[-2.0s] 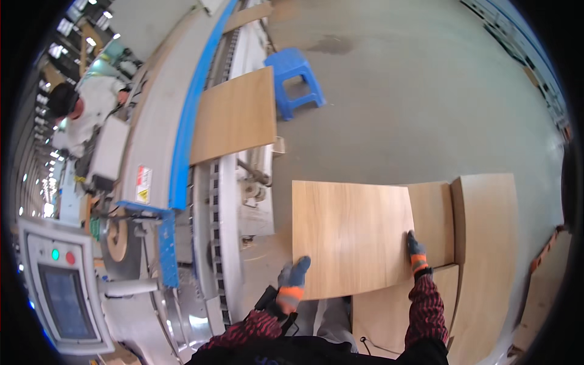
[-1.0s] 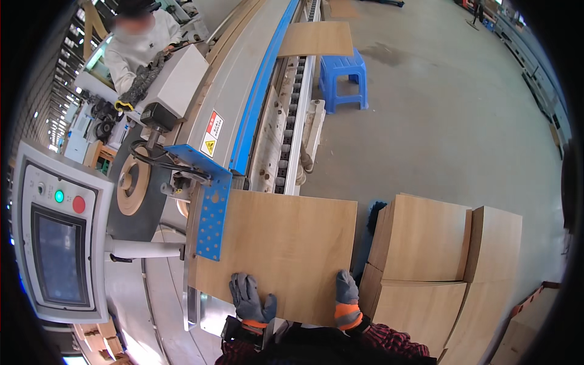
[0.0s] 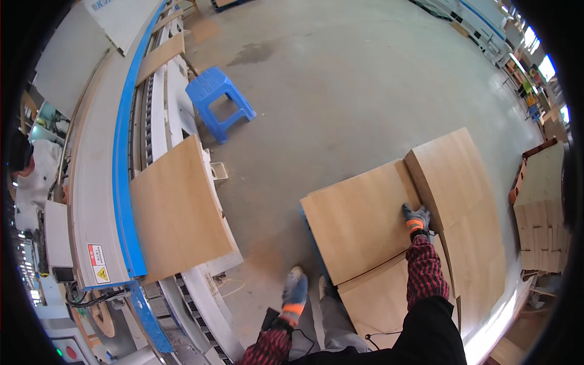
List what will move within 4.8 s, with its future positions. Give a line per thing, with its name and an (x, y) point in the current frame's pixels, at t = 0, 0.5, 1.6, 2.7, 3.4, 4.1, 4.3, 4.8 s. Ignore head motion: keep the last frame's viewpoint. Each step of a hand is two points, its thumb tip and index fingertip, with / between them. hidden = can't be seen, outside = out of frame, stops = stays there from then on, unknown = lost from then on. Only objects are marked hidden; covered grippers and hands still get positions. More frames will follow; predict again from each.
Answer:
light wooden panel: (360, 221) (305, 253) (211, 317) (130, 94) stops
light wooden panel: (383, 301) (383, 301) (383, 301) (391, 303) (380, 307) (200, 349) (197, 315) (185, 259)
left hand: (303, 278)/(293, 275) (264, 297)/(265, 298) (224, 353)/(202, 347) (337, 320)/(337, 322) (340, 321)/(334, 327) outside (229, 353)/(208, 345) (199, 318)/(180, 309)
right hand: (407, 207)/(425, 207) (365, 225)/(369, 234) (265, 310)/(273, 315) (429, 253)/(437, 253) (445, 256)/(435, 252) (266, 286)/(268, 286) (250, 263)/(251, 259) (401, 263)/(408, 259)

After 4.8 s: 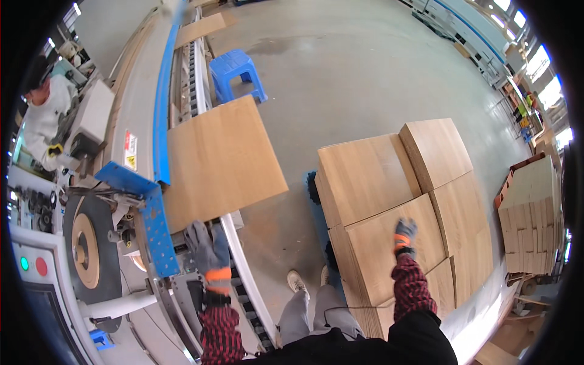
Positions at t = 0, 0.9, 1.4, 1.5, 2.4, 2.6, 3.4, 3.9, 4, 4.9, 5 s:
light wooden panel: (224, 162) (223, 10) (223, 10) (223, 10) (223, 10) (223, 10) (223, 10) (223, 10) hidden hidden hidden
light wooden panel: (394, 250) (367, 258) (271, 287) (236, 279) (214, 176) (212, 26) stops
light wooden panel: hidden (401, 248) (401, 248) (401, 248) (401, 248) (395, 243) (359, 247) (354, 253) (314, 269) (238, 208) (240, 195)
left hand: (218, 231)/(199, 220) (328, 270)/(324, 274) (250, 325)/(221, 322) (265, 323)/(238, 316) (208, 221)/(192, 212) (283, 262)/(281, 252) (313, 256)/(313, 259) (312, 284)/(309, 297) (267, 301)/(269, 308) (226, 260)/(203, 251) (218, 247)/(196, 238)
right hand: (399, 221)/(404, 220) (404, 242)/(406, 251) (337, 250)/(337, 254) (310, 250)/(313, 256) (402, 218)/(406, 214) (423, 219)/(432, 221) (382, 224)/(378, 232) (378, 199)/(372, 201) (360, 197)/(357, 205) (302, 184)/(298, 178) (323, 186)/(322, 184)

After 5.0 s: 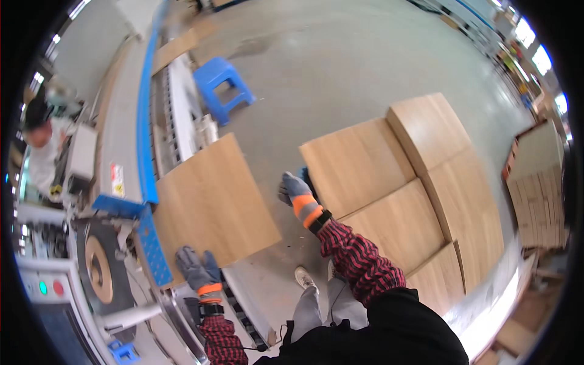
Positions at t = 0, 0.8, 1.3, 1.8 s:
light wooden panel: (214, 206) (168, 94) stops
light wooden panel: (397, 233) (386, 233) (348, 253) (187, 307)
left hand: (207, 254)/(187, 248) (331, 260)/(325, 262) (301, 276)/(300, 281) (244, 320)/(220, 317)
right hand: (304, 184)/(303, 182) (408, 222)/(419, 224) (393, 214)/(386, 222) (289, 230)/(294, 237)

